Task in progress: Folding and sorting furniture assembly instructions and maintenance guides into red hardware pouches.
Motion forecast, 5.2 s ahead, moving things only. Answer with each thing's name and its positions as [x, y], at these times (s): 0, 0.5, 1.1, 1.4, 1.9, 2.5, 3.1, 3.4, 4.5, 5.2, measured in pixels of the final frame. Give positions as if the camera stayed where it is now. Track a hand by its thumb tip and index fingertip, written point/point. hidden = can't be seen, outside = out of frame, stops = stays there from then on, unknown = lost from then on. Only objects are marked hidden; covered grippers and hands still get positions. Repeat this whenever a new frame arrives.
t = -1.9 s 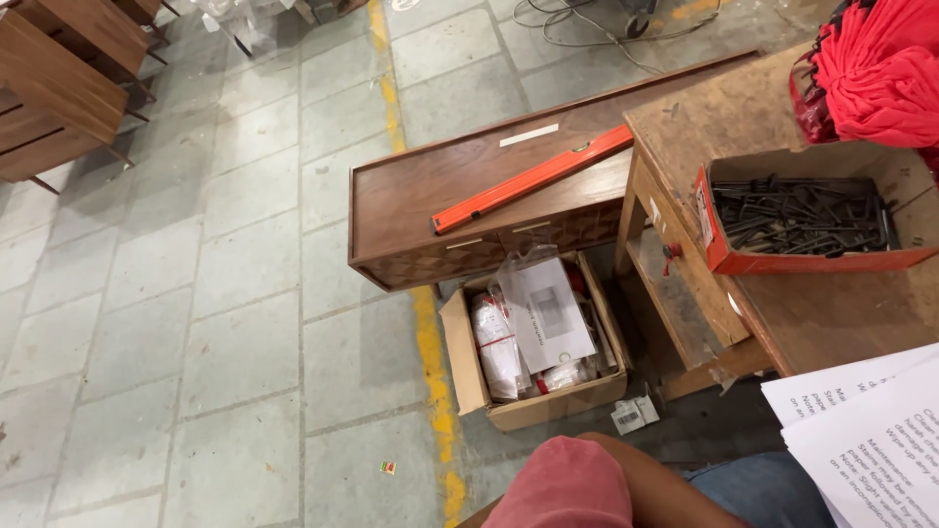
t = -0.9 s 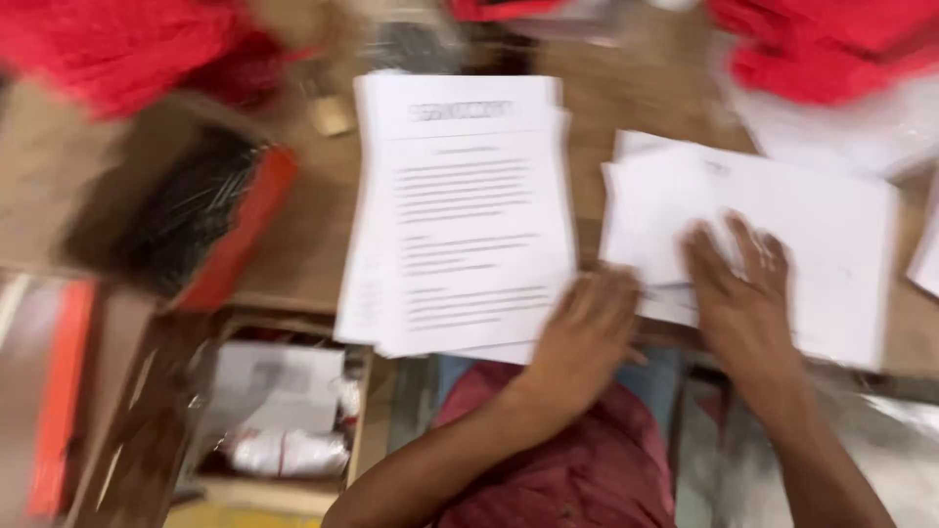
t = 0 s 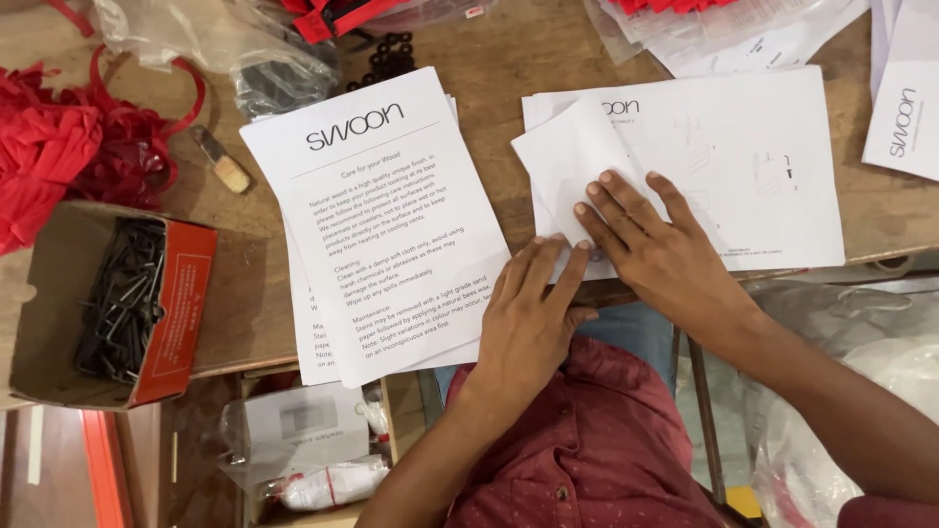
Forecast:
folded white instruction papers: [578, 173] [594, 172] [580, 174] [567, 172] [570, 173] [588, 161] [559, 165] [536, 211] [642, 128] [615, 130]
red hardware pouch: hidden hidden hidden hidden hidden outside outside outside [480, 150] [521, 148]
left hand: [592, 313]/[580, 248] [627, 271]/[592, 250] [603, 217]/[636, 172] [589, 175]/[593, 118] [578, 158]/[582, 99] [596, 152]/[597, 82] [482, 158]/[480, 152] [469, 204]/[461, 203] [580, 147]/[567, 133] [566, 193]/[579, 163]
right hand: [620, 252]/[583, 205] [662, 220]/[684, 152] [670, 258]/[653, 208] [663, 250]/[645, 201] [659, 222]/[643, 165] [624, 218]/[662, 152] [718, 8]/outside outside [668, 156]/[660, 101] [600, 176]/[590, 171]

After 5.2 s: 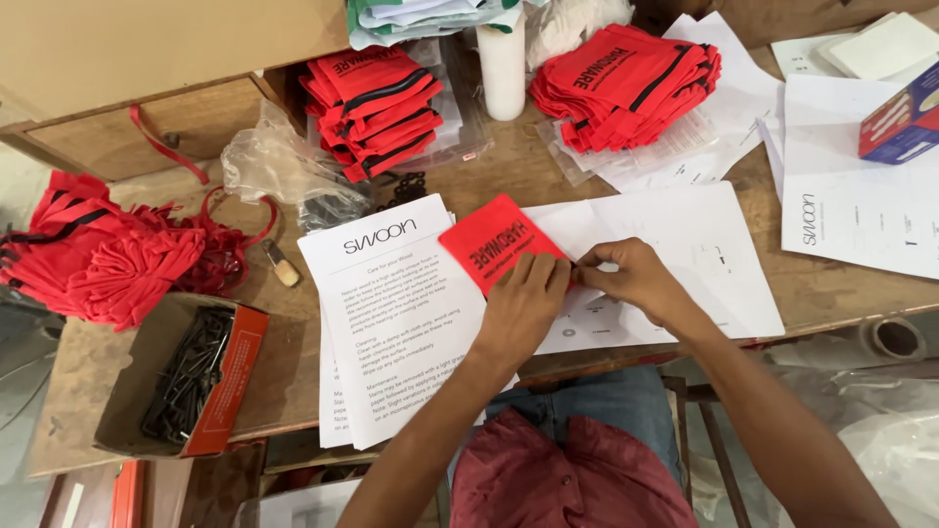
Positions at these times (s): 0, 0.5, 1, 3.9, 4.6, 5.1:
folded white instruction papers: [584, 242] [584, 242] [632, 309] hidden [591, 315] [605, 320]
red hardware pouch: [503, 246] [527, 249] [521, 235] [528, 239] [502, 225] [509, 235]
left hand: [551, 287]/[558, 264] [551, 312]/[537, 290] [550, 274]/[541, 278] [546, 281]/[526, 241] [531, 287]/[531, 269] [554, 305]/[536, 286]
right hand: [579, 275]/[573, 272] [598, 263]/[599, 268] [663, 326]/[683, 290] unknown

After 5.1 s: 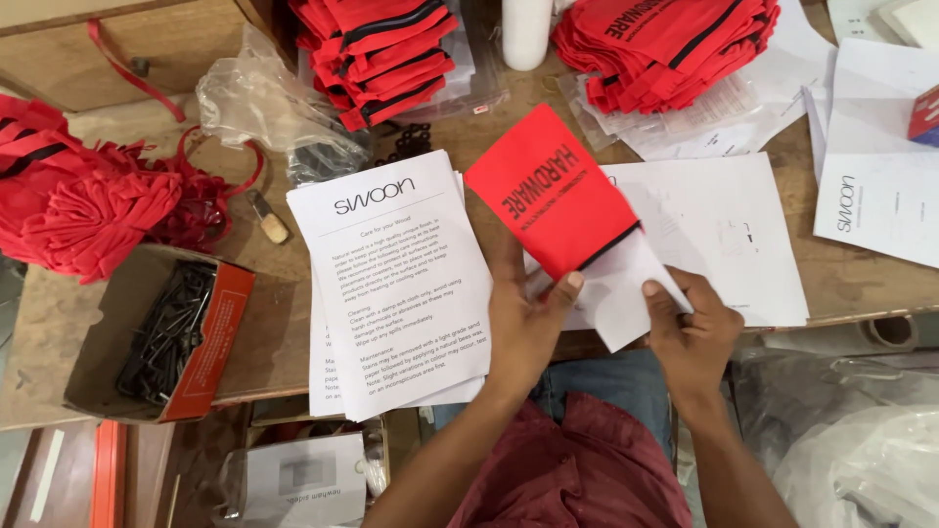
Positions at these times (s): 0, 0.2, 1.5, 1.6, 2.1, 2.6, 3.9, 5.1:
folded white instruction papers: [628, 289] [618, 303] [626, 311] [623, 308] [621, 304] hidden hidden hidden
red hardware pouch: [549, 191] [522, 204] [566, 229] [562, 227] [567, 223] [582, 223] [345, 10] hidden
left hand: [577, 271]/[556, 249] [594, 267]/[582, 231] [587, 272]/[553, 251] [586, 271]/[553, 249] [585, 276]/[566, 238] [609, 303]/[598, 264] [499, 297]/[506, 281] [502, 365]/[500, 324]
right hand: [648, 282]/[651, 272] [634, 291]/[639, 278] [632, 310]/[636, 299] [637, 310]/[641, 299] [619, 329]/[624, 296] [639, 286]/[662, 258] [432, 1]/outside [597, 329]/[586, 291]

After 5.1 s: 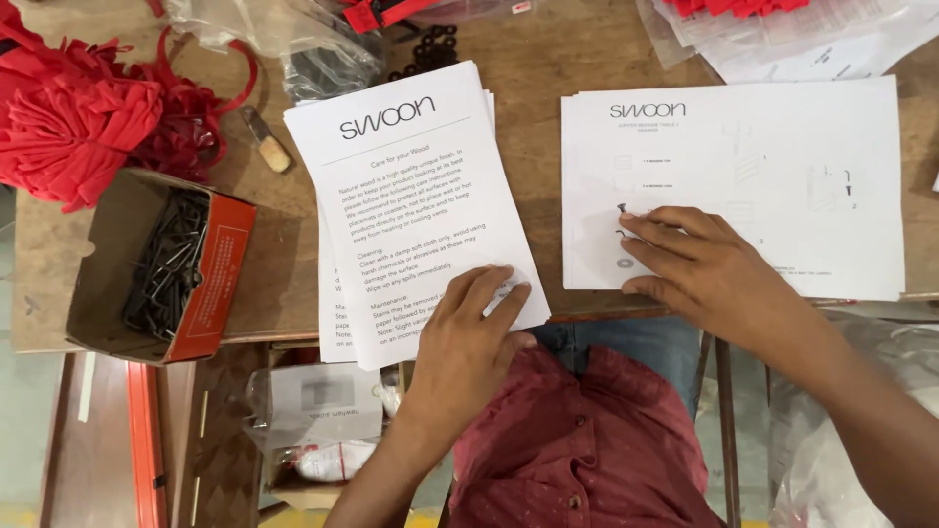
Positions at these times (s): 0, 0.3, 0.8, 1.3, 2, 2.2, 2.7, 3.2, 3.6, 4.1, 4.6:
Swoon wood care sheet: [414, 213] [414, 213] [419, 228] [418, 230] [602, 172] [524, 212] [479, 224] hidden hidden hidden hidden
Swoon assembly instruction sheet: [731, 188] [731, 188] [731, 188] [729, 193] [821, 189] [734, 180] [621, 195] [564, 172] [547, 151] [614, 101] [618, 95]
left hand: [525, 333]/[524, 288] [523, 331]/[520, 285] [506, 311]/[489, 278] [503, 312]/[491, 294] [573, 336]/[576, 341] [526, 316]/[552, 309] [479, 289]/[498, 248] [484, 232]/[452, 180] [480, 226]/[467, 196] [475, 190]/[423, 149] [498, 176]/[461, 150]
right hand: [637, 294]/[628, 250] [638, 286]/[629, 240] [628, 159]/[635, 98] [660, 105]/[663, 100] [862, 14]/[836, 20] [664, 90]/[618, 76] [529, 137]/[519, 134] [578, 118]/[622, 26] [660, 144]/[722, 48] [771, 71]/[785, 61] [753, 116]/[779, 83]

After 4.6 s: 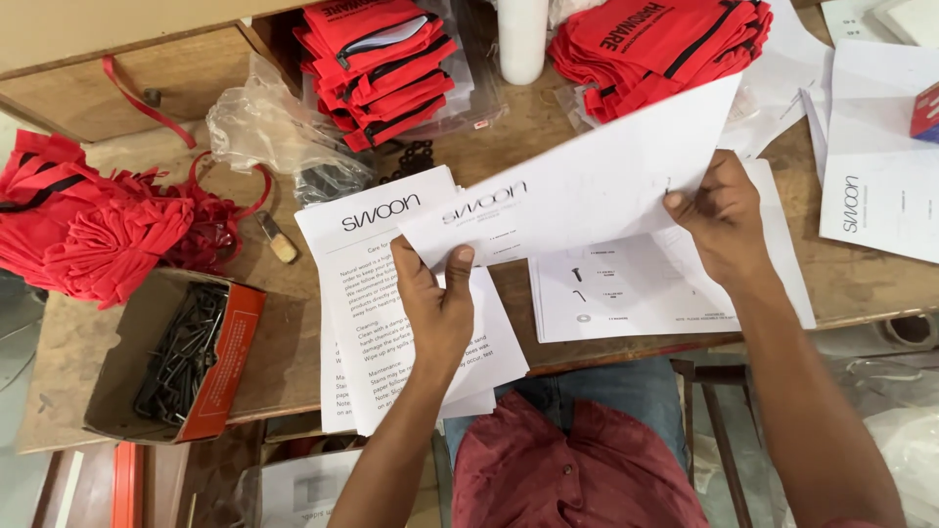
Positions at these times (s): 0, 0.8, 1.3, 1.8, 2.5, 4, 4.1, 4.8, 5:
Swoon assembly instruction sheet: [572, 183] [588, 193] [594, 238] [545, 260] [541, 275] [551, 275] [552, 276] [546, 271] [558, 271]
left hand: [471, 250]/[440, 231] [462, 229]/[438, 207] [459, 247]/[456, 231] [456, 244]/[458, 232] [460, 247]/[460, 231] stops
right hand: [668, 196]/[682, 171] [704, 191]/[714, 183] [713, 188]/[723, 163] [622, 289]/[590, 245] [584, 342]/[540, 315] [527, 245]/[534, 206] [526, 240]/[532, 202] [615, 311]/[615, 265] [643, 328]/[639, 282]

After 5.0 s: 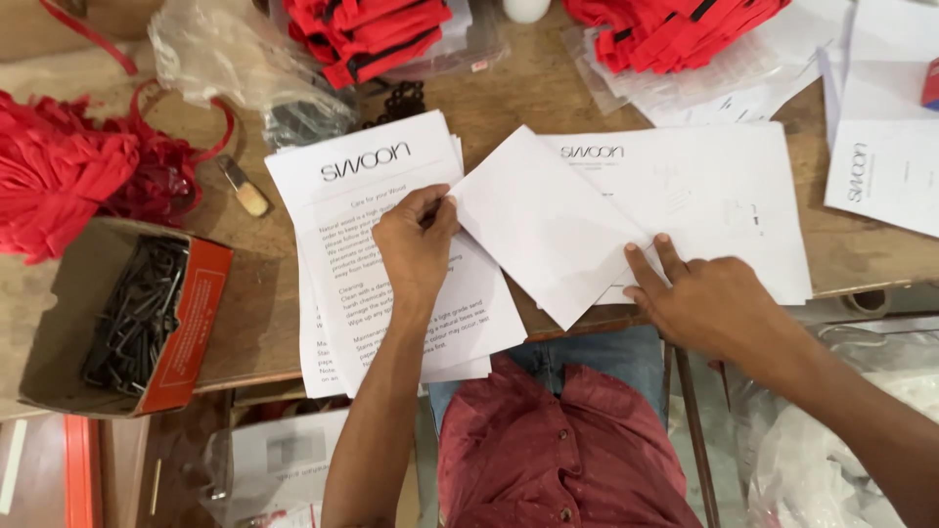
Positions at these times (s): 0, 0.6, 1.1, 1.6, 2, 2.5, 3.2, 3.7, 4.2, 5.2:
Swoon assembly instruction sheet: [549, 226] [596, 159] [565, 198] [565, 214] [560, 217] [556, 217] [558, 216] [562, 214] [555, 214] [572, 215]
left hand: [450, 198]/[445, 187] [582, 261]/[592, 208] [616, 308]/[608, 257] [590, 300]/[580, 276] [588, 295]/[583, 272] [589, 299]/[584, 265] [591, 297]/[586, 267] [615, 265]/[583, 255] [604, 265]/[631, 197] [579, 245]/[523, 138]
right hand: [636, 286]/[633, 237] [633, 180]/[610, 171] [648, 213]/[625, 187] [647, 239]/[628, 233] [638, 253]/[621, 243] [633, 251]/[620, 241] [638, 253]/[623, 244] [647, 221]/[644, 203] [664, 243]/[633, 218] [668, 240]/[641, 197]

